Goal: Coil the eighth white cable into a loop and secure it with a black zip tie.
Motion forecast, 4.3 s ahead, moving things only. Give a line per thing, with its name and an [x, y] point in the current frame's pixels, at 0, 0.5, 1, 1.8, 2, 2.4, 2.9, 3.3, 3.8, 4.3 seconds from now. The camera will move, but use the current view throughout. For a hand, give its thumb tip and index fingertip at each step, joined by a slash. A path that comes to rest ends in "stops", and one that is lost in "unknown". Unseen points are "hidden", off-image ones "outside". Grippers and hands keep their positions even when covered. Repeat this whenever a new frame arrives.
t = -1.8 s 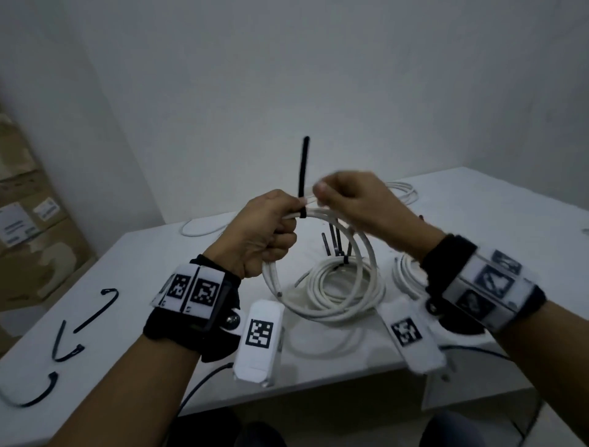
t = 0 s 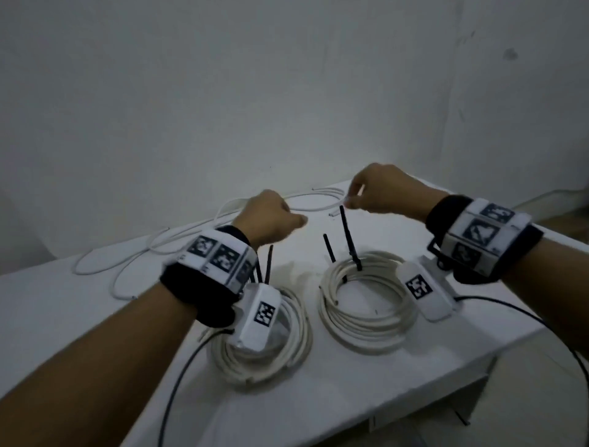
white cable: [230, 208] [234, 197] [220, 181] [126, 41] [124, 62] [170, 100] [194, 198] [184, 189] [178, 215] [169, 236]
left hand: [309, 217]/[292, 225] [216, 237]/[205, 230] [191, 219]/[186, 223] [101, 142]/[9, 56] [129, 114]/[143, 142] [111, 128]/[114, 167] [143, 125]/[151, 160] [143, 137]/[149, 162] [141, 177]/[146, 180] [157, 194]/[162, 190]
right hand: [342, 204]/[352, 203] [294, 216]/[296, 213] [300, 183]/[306, 186] [192, 33]/[206, 43] [147, 43]/[168, 64] [294, 119]/[311, 152] [275, 181]/[264, 196] [137, 265]/[171, 250] [148, 230]/[168, 253] [140, 199]/[182, 184]

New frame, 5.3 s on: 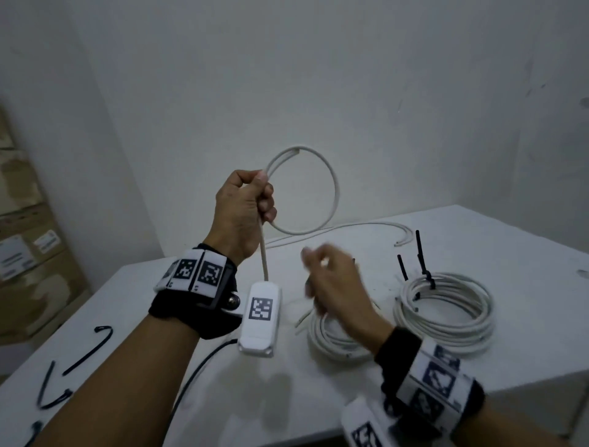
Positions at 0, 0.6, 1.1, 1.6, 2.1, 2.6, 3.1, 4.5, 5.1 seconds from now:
white cable: [299, 194] [252, 208] [282, 234] [300, 248] [296, 254] [300, 252] [279, 261] [227, 291] [143, 327]
left hand: [264, 177]/[261, 178] [211, 183]/[206, 182] [239, 214]/[236, 216] [275, 218]/[276, 225] [269, 212]/[273, 219] [276, 211]/[276, 219] [258, 217]/[269, 233] [201, 247]/[211, 265] [107, 295]/[118, 311]
right hand: [305, 241]/[310, 262] [290, 242]/[285, 241] [339, 185]/[328, 195] [308, 200]/[298, 207] [305, 208]/[294, 225] [315, 201]/[308, 221] [291, 210]/[284, 232] [264, 252]/[283, 224] [162, 278]/[167, 300]

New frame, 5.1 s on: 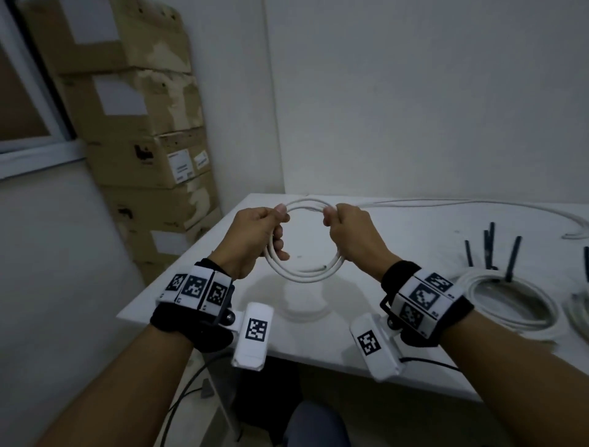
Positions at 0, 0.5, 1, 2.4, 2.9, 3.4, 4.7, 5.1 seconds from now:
white cable: [305, 241] [205, 253] [193, 262] [489, 257] [477, 247] [467, 249] [480, 275] [504, 262]
black zip tie: [210, 275] [210, 275] [209, 271] [549, 186] [562, 200] [545, 208] [551, 192] [555, 165]
left hand: [283, 204]/[289, 221] [177, 216]/[175, 225] [166, 216]/[158, 230] [577, 180]/[577, 186] [553, 186]/[578, 189] [548, 189]/[564, 191] [572, 213]/[578, 230] outside
right hand: [327, 202]/[325, 223] [234, 249]/[229, 251] [233, 260]/[229, 265] outside outside outside outside outside

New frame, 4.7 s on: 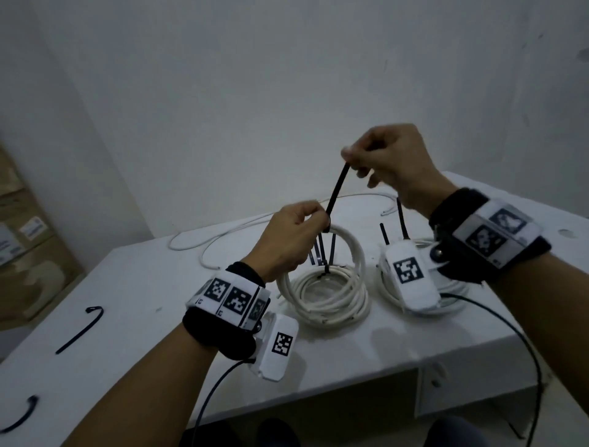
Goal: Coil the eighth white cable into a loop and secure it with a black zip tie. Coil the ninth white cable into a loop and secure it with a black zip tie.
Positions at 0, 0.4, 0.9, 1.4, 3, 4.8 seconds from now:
white cable: [322, 270] [333, 254] [335, 265] [329, 279] [330, 288] [330, 288]
black zip tie: [336, 192] [332, 170] [322, 183] [312, 213] [319, 243] [319, 243]
white cable: hidden hidden hidden hidden [268, 215] [292, 180]
left hand: [323, 215]/[328, 227] [337, 187]/[329, 204] [330, 202]/[315, 213] [322, 228]/[325, 241] [237, 233]/[232, 228] [219, 144]/[227, 167]
right hand: [336, 156]/[345, 164] [329, 158]/[330, 164] [330, 177]/[334, 189] [341, 248]/[340, 247] [290, 206]/[295, 205] [339, 171]/[345, 170]

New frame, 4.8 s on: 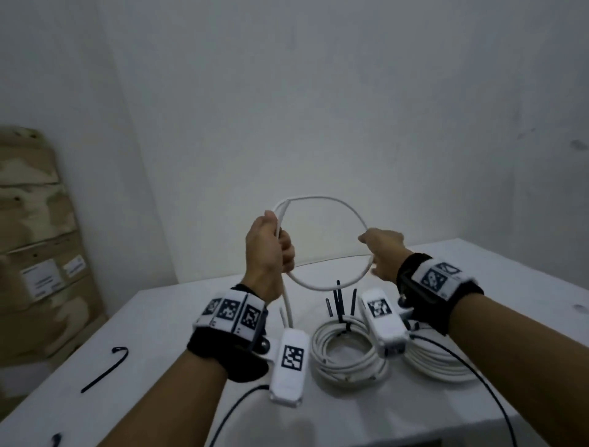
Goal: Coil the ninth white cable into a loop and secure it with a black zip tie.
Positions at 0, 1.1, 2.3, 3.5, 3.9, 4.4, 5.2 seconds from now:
white cable: [323, 242] [305, 259] [287, 275] [250, 248] [244, 255] [243, 270] [267, 270]
left hand: [269, 211]/[275, 230] [224, 233]/[245, 240] [248, 246]/[265, 255] [211, 218]/[204, 229] [199, 226]/[194, 237] [199, 246]/[190, 259] [231, 241]/[225, 256]
right hand: [363, 236]/[367, 236] [332, 224]/[333, 234] [298, 229]/[302, 235] [281, 280]/[288, 305] [250, 361]/[254, 359] [279, 269]/[275, 244] [291, 238]/[279, 231]

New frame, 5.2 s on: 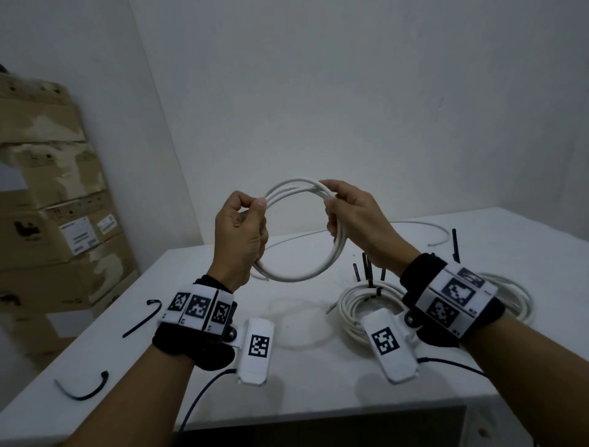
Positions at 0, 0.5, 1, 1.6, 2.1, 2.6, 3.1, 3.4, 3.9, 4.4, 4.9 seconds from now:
white cable: [299, 229] [317, 246] [321, 245] [314, 260] [319, 266] [308, 266] [314, 278] [305, 262] [292, 274] [195, 323] [57, 396]
left hand: [262, 198]/[255, 213] [277, 203]/[277, 183] [283, 211]/[296, 229] [281, 225]/[294, 226] [285, 226]/[291, 215] [286, 221]/[289, 227] [294, 232]/[298, 240] [277, 221]/[280, 228] [267, 231]/[272, 239] [168, 273]/[177, 278] [34, 343]/[46, 338]
right hand: [326, 196]/[313, 188] [332, 199]/[325, 216] [331, 194]/[328, 210] [317, 205]/[313, 224] [312, 209]/[309, 233] [321, 215]/[313, 222] [322, 224]/[310, 234] [314, 231]/[311, 215] [290, 235]/[293, 228] [198, 268]/[207, 280] [125, 354]/[118, 356]

